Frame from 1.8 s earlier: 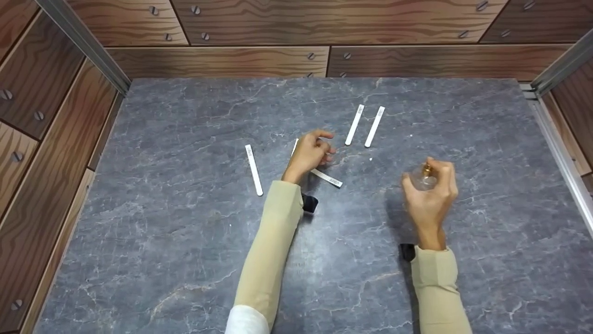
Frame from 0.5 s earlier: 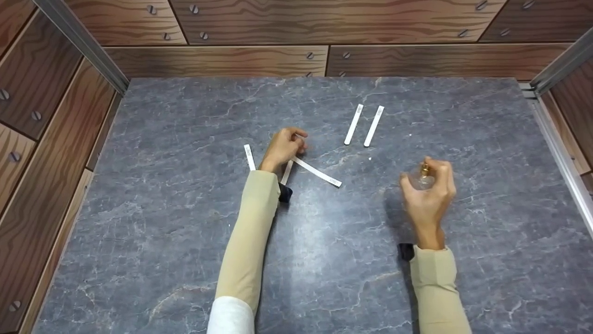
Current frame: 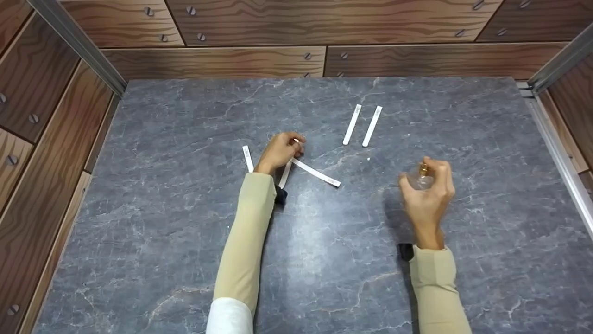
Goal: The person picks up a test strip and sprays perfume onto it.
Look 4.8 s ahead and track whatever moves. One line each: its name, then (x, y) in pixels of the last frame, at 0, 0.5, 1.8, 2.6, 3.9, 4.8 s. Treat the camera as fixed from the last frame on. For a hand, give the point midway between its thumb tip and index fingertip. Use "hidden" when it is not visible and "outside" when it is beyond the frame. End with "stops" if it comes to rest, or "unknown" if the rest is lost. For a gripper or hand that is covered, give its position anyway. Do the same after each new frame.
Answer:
clear perfume bottle with gold nozzle: (424, 177) (424, 177) (424, 177) (421, 176) (415, 176) (407, 176)
white paper test strip: (316, 173) (316, 173) (319, 166) (316, 145) (333, 166) (340, 168)
left hand: (310, 150) (309, 149) (308, 174) (319, 168) (335, 190) (341, 192)
right hand: (419, 171) (419, 171) (419, 171) (417, 171) (412, 173) (405, 174)

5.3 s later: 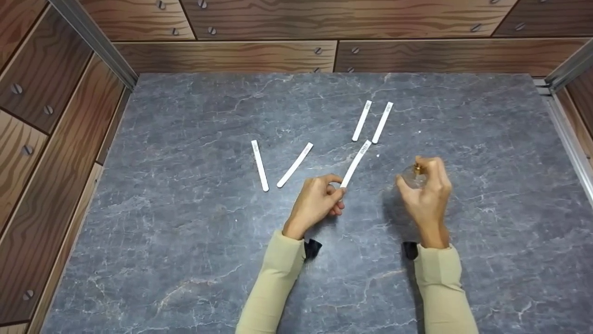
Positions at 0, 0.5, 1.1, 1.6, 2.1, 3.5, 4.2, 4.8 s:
clear perfume bottle with gold nozzle: (416, 174) (417, 175) (419, 173) (420, 174) (423, 175) (429, 175) stops
white paper test strip: (355, 166) (356, 166) (356, 166) (357, 167) (359, 169) (347, 160) (345, 135) (342, 124)
left hand: (354, 190) (355, 191) (355, 191) (356, 191) (357, 193) (348, 183) (347, 162) (346, 150)
right hand: (414, 173) (415, 172) (418, 170) (420, 170) (422, 172) (425, 171) stops

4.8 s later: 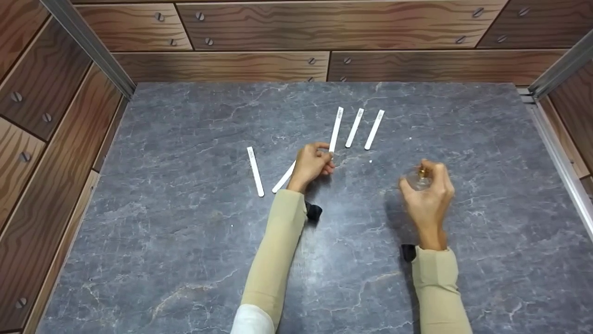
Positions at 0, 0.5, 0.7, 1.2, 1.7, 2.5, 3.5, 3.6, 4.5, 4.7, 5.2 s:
left hand: (339, 156) (340, 150) (342, 147) (337, 141) (323, 145) (308, 152) (288, 166) (286, 167) (281, 173) (281, 176) (284, 181)

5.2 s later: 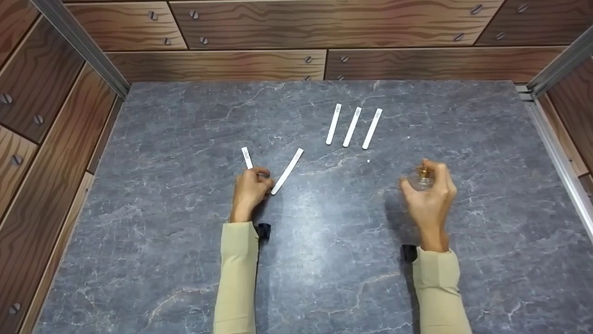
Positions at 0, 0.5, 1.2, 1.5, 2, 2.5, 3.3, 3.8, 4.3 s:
clear perfume bottle with gold nozzle: (423, 179) (422, 179) (422, 179) (421, 179) (420, 180) (416, 179) (404, 180) stops
white paper test strip: (287, 172) (288, 171) (289, 168) (287, 168) (298, 158) (314, 161) (340, 170) stops
left hand: (281, 182) (285, 187) (287, 188) (285, 187) (295, 182) (319, 184) (342, 193) stops
right hand: (418, 175) (417, 175) (416, 174) (416, 175) (414, 175) (411, 176) (402, 177) stops

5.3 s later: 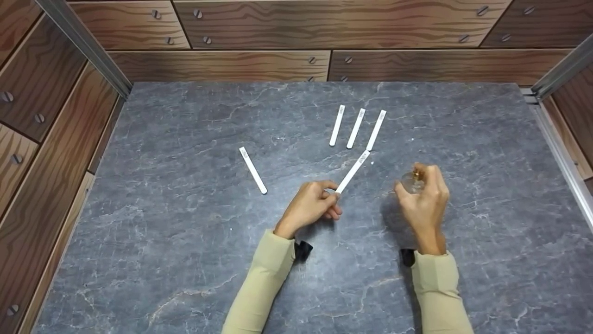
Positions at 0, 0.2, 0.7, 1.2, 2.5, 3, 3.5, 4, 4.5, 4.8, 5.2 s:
white paper test strip: (352, 173) (352, 174) (354, 174) (353, 174) (333, 154) (321, 136) (315, 128) stops
left hand: (349, 197) (350, 198) (349, 199) (349, 200) (333, 179) (327, 162) (321, 153) (322, 149) (321, 147) (319, 149) (316, 156)

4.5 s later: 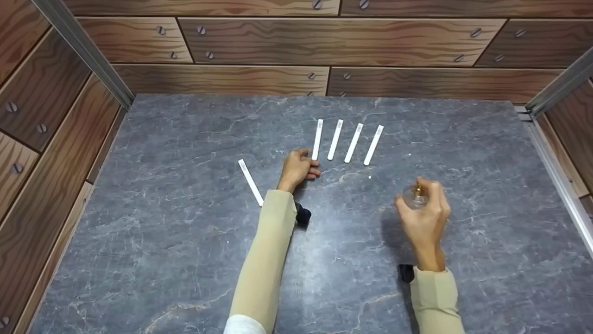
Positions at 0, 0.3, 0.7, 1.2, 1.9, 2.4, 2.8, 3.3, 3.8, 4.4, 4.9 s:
white paper test strip: (251, 183) (251, 183) (251, 183) (251, 183) (251, 183) (251, 183) (251, 183) (251, 183) (249, 182) (259, 182) (264, 196)
left hand: (319, 160) (317, 163) (314, 170) (306, 176) (284, 187) (253, 194) (246, 199) (257, 198) (264, 197) (261, 200) (262, 204)

